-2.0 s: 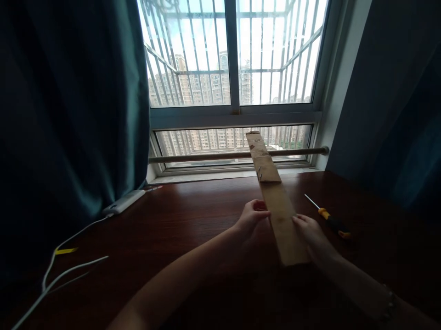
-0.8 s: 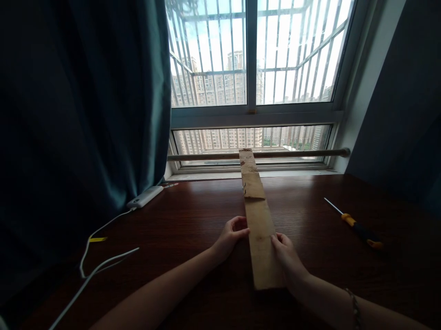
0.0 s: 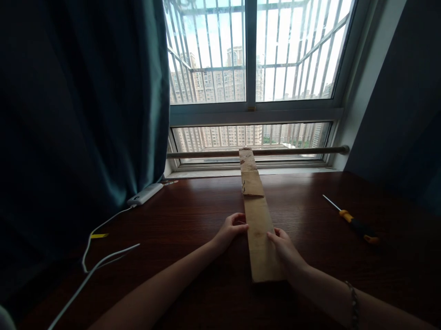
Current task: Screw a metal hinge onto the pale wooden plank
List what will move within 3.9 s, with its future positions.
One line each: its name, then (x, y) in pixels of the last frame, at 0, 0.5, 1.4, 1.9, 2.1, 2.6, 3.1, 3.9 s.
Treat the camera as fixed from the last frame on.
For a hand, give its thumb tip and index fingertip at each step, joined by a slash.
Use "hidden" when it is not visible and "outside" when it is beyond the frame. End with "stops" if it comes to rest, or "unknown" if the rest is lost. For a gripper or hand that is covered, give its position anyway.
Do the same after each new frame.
small thin wooden piece: (254, 187) (253, 184) (252, 183) (242, 179) (236, 179) (230, 186) stops
left hand: (251, 227)/(251, 219) (252, 196)/(242, 175) (251, 195)/(245, 182) (249, 194)/(243, 184) (249, 192)/(246, 185) (242, 189)/(242, 188) (240, 191)/(240, 191) (240, 191)/(240, 191)
right hand: (267, 230)/(269, 229) (261, 173)/(261, 170) (263, 178)/(261, 175) (251, 178)/(250, 171) (246, 183)/(244, 175) (253, 185)/(250, 184) (251, 185)/(250, 184) (345, 216)/(346, 212)

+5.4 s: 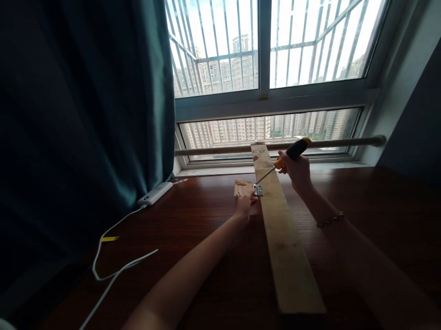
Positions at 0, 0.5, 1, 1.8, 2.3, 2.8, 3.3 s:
right hand: (280, 153)/(280, 160) (271, 162)/(273, 161) unknown

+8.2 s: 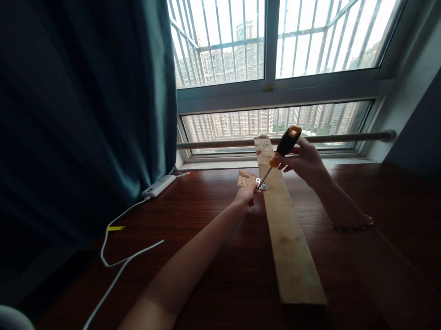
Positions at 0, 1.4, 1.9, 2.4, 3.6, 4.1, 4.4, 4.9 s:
black and yellow screwdriver: (279, 156) (288, 152) (312, 193) stops
left hand: (259, 181)/(257, 187) (258, 182)/(256, 188) (259, 181)/(256, 188) (258, 181)/(256, 188) (236, 174)/(234, 178) (261, 189)/(260, 187) (260, 187)/(259, 186) (246, 165)/(244, 167)
right hand: (272, 158)/(282, 148) (284, 144)/(297, 142) (303, 181)/(308, 180) (293, 177)/(299, 173) (255, 195)/(257, 176) stops

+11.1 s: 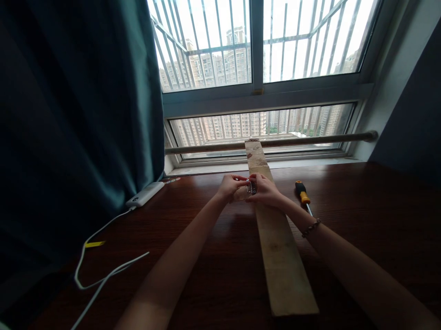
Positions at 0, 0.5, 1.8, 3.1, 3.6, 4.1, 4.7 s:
small thin wooden piece: (241, 192) (242, 193) (243, 196) (238, 192) (214, 203) (195, 211) (194, 210)
left hand: (253, 182)/(249, 180) (254, 182)/(250, 180) (250, 185)/(242, 187) (244, 183)/(234, 188) unknown

